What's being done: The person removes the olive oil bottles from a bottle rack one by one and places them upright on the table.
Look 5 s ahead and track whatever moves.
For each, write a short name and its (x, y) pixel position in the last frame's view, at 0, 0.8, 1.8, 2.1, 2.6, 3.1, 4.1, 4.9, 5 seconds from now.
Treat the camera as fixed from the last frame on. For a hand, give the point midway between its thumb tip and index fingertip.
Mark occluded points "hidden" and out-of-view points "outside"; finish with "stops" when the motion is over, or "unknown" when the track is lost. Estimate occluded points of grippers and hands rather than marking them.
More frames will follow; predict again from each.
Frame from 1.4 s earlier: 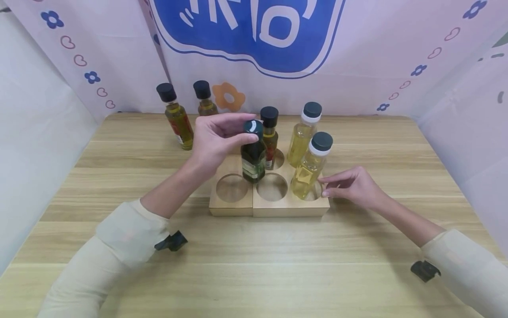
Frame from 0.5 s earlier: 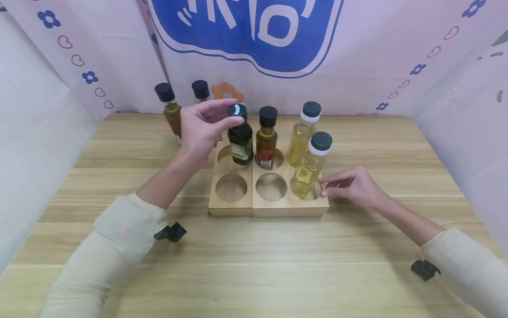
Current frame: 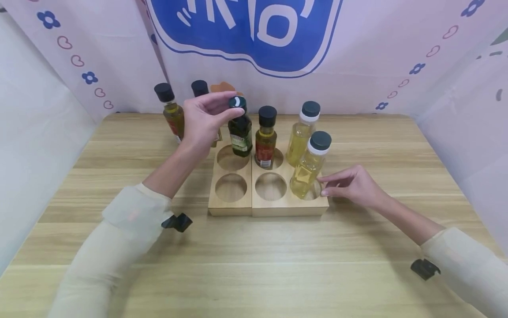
small dark green olive oil bottle: (240, 130) (235, 116) (236, 113) (239, 114) (241, 117) (239, 118) stops
left hand: (233, 101) (228, 89) (230, 89) (232, 91) (235, 94) stops

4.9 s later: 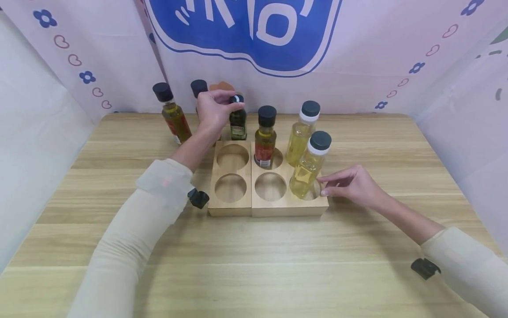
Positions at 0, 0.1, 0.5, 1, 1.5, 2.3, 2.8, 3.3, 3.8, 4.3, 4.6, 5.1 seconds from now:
left hand: (234, 97) (233, 97) (233, 99) (235, 100) (236, 98) (244, 100) (256, 106) (262, 111) stops

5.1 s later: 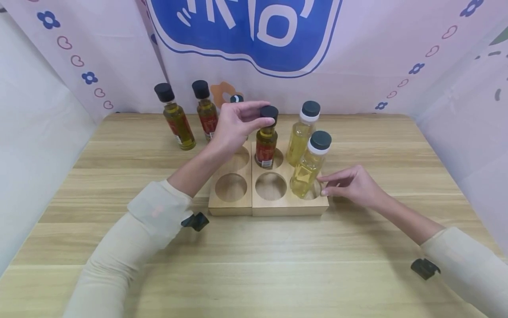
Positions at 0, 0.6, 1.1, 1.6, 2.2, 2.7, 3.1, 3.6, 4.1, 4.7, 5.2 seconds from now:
red-label olive oil bottle with black cap: (267, 139) (267, 137) (267, 135) (268, 133) (268, 131) (268, 127) (268, 123) (270, 119) (268, 113) (265, 107) (266, 102)
left hand: (265, 112) (266, 109) (265, 106) (266, 102) (266, 97) (266, 92) (266, 87) (267, 81) (264, 75) (260, 70) (260, 67)

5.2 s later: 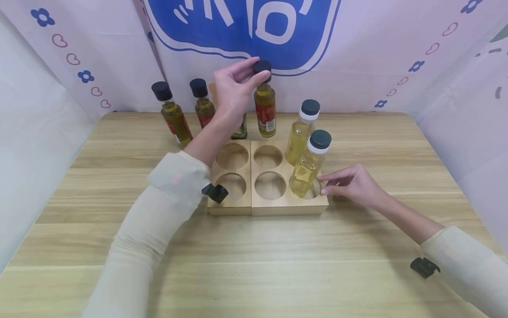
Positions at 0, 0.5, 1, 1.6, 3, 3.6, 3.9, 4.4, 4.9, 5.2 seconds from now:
left hand: (259, 65) (260, 68) (262, 72) (265, 73) (265, 77) (263, 77) (256, 81) (247, 105) (229, 135) (219, 143)

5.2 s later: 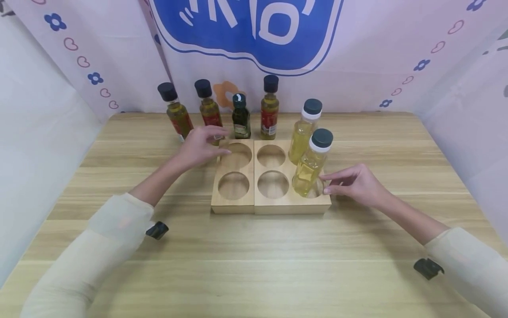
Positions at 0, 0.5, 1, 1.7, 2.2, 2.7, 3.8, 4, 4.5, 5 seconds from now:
left hand: (223, 142) (218, 152) stops
right hand: (315, 186) (315, 186) (316, 186) (316, 186) (320, 178) (330, 148) (316, 138) (312, 141) stops

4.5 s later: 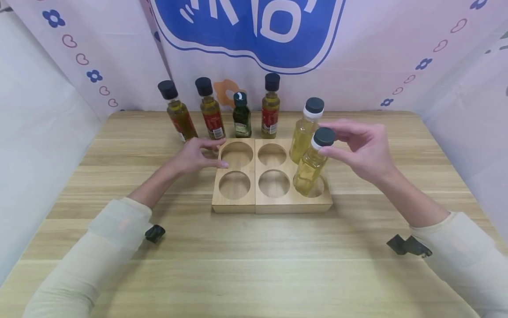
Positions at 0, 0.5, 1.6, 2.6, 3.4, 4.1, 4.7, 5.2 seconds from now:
clear bottle of yellow oil with green cap: (313, 163) (313, 163) (324, 153) (357, 131) (365, 126) (366, 120) (360, 118) (355, 117)
right hand: (313, 140) (313, 141) (330, 122) (374, 86) (384, 82) (383, 75) (374, 75) (366, 75)

